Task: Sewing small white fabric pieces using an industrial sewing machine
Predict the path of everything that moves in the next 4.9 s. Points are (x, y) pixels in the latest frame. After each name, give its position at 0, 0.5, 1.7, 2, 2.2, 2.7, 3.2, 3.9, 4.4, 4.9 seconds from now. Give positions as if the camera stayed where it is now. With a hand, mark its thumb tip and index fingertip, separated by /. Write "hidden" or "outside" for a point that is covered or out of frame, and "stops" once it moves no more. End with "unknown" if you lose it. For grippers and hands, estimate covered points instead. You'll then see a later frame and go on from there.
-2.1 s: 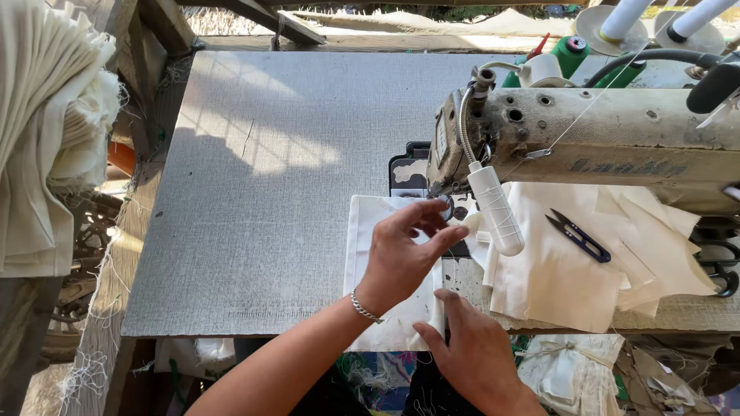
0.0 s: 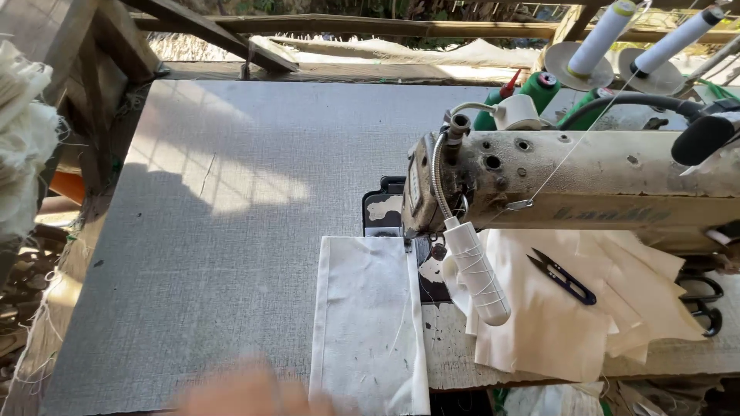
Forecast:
right hand: (548, 394)/(536, 354) (441, 254)/(447, 268) (437, 251)/(443, 253) (440, 251)/(445, 252) (448, 253)/(447, 255) (443, 249)/(437, 255) (442, 251)/(441, 260) (445, 247)/(441, 256) (441, 248)/(435, 251) (441, 247)/(436, 249)

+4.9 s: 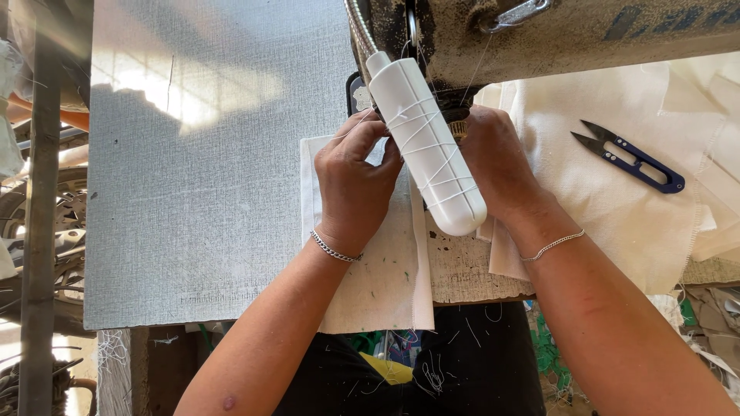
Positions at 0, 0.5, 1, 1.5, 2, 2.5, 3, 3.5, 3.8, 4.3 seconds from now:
left hand: (391, 135)/(393, 141) (392, 132)/(396, 136) (393, 144)/(395, 143) (395, 153)/(395, 161) (392, 139)/(394, 144) (392, 133)/(399, 134) (391, 133)/(398, 133) (395, 134)/(399, 135) (395, 131)/(401, 135) (394, 189)/(404, 177)
right hand: (445, 132)/(439, 136) (449, 127)/(442, 137) (428, 139)/(426, 152) (440, 142)/(438, 158) (467, 126)/(458, 138) (469, 129)/(468, 144) (459, 127)/(464, 141) (456, 131)/(461, 137) (420, 139)/(416, 148) (413, 200)/(415, 207)

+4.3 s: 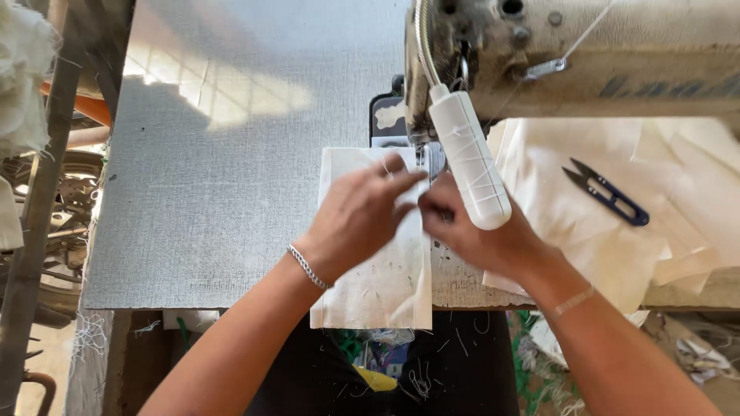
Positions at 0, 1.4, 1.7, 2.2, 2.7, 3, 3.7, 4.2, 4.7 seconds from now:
white hemmed fabric piece: (372, 237) (371, 248) (368, 250) (365, 272) (369, 266) (373, 250) (368, 245) (370, 244) (368, 238)
left hand: (409, 202)/(419, 192) (422, 233)/(427, 199) (423, 236)/(427, 197) (424, 262)/(427, 222) (424, 253)/(428, 211) (427, 233)/(430, 194) (424, 228)/(426, 191) (424, 228)/(423, 190) (414, 293)/(422, 287)
right hand: (427, 213)/(428, 219) (435, 182)/(423, 178) (486, 158)/(453, 147) (468, 169)/(475, 177) (499, 151)/(469, 150) (462, 159)/(454, 149) (420, 249)/(423, 221) (394, 314)/(435, 300) (412, 319)/(418, 327)

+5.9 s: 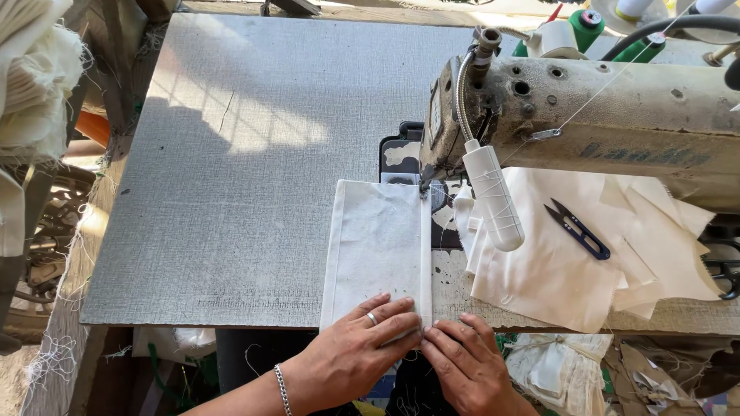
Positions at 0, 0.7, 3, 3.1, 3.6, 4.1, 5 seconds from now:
white hemmed fabric piece: (378, 260) (386, 198) (361, 219) (361, 219) (361, 219) (361, 219) (367, 131)
dark blue thread snips: (578, 229) (578, 229) (391, 284) (363, 267) (314, 250) (382, 269) (474, 295)
loose white thread strand: hidden hidden hidden (276, 244) (287, 252) (228, 260) (130, 273)
left hand: (399, 349)/(421, 335) (407, 284)/(425, 265) (267, 233)/(243, 251) (272, 252)/(256, 271) (275, 265)/(256, 283) (178, 229)/(148, 257) (359, 200)/(361, 164)
right hand: (435, 363)/(421, 342) (425, 295)/(418, 272) (375, 286)/(374, 263) (359, 274)/(361, 249) (317, 266)/(317, 239) (408, 348)/(404, 310) (478, 306)/(472, 271)

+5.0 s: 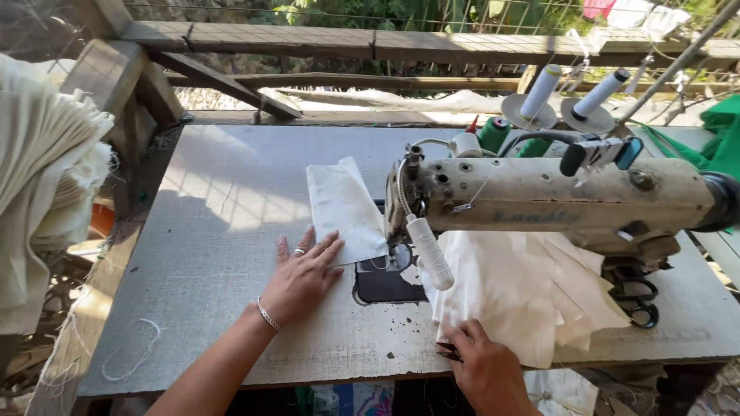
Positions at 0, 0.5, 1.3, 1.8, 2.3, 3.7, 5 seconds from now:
white hemmed fabric piece: (491, 295) (441, 330) (333, 344) (293, 341) (326, 317) (325, 319) (312, 355)
dark blue thread snips: (449, 350) (471, 322) (514, 271) stops
left hand: (342, 269)/(342, 240) (401, 349)/(406, 345) (255, 371)/(275, 367) (287, 275)/(272, 286) (290, 390)/(300, 367) (341, 367)/(334, 363) (358, 362)/(356, 360)
right hand: (453, 360)/(444, 327) (392, 394)/(391, 384) outside/(340, 377) (356, 344)/(372, 297) (360, 385)/(347, 370) (372, 365)/(369, 353) (389, 306)/(404, 307)

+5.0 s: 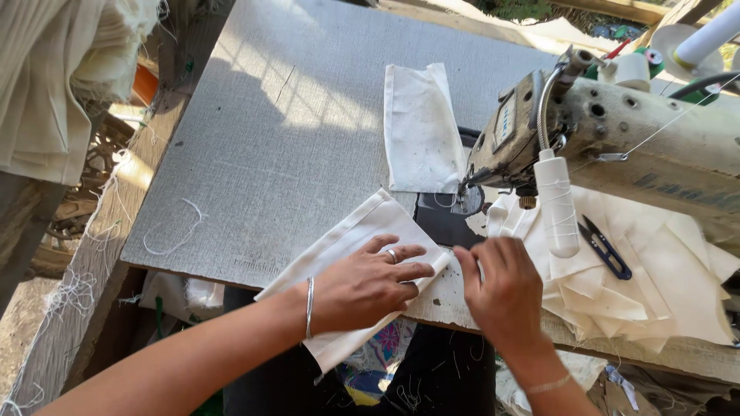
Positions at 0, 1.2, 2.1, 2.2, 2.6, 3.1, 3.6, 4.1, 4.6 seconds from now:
white hemmed fabric piece: (422, 129) (422, 129) (422, 129) (422, 129) (422, 129) (422, 129) (422, 129) (422, 129) (444, 80)
white hemmed fabric piece: (353, 277) (408, 269) (410, 263) (410, 260) (409, 261) (407, 255) (408, 260) (411, 252) (429, 195)
left hand: (408, 300)/(405, 297) (461, 259)/(467, 229) (463, 259)/(462, 226) (463, 258)/(462, 224) (463, 258)/(462, 224) (415, 311)/(444, 305) (409, 345)/(441, 327) (394, 338)/(440, 330) (433, 276)/(458, 265)
right hand: (455, 252)/(472, 257) (464, 241)/(465, 217) (429, 317)/(455, 302) (434, 320)/(455, 300) (443, 331)/(459, 303) (428, 354)/(438, 346) (451, 363)/(439, 340) (451, 353)/(442, 336) (450, 286)/(456, 262)

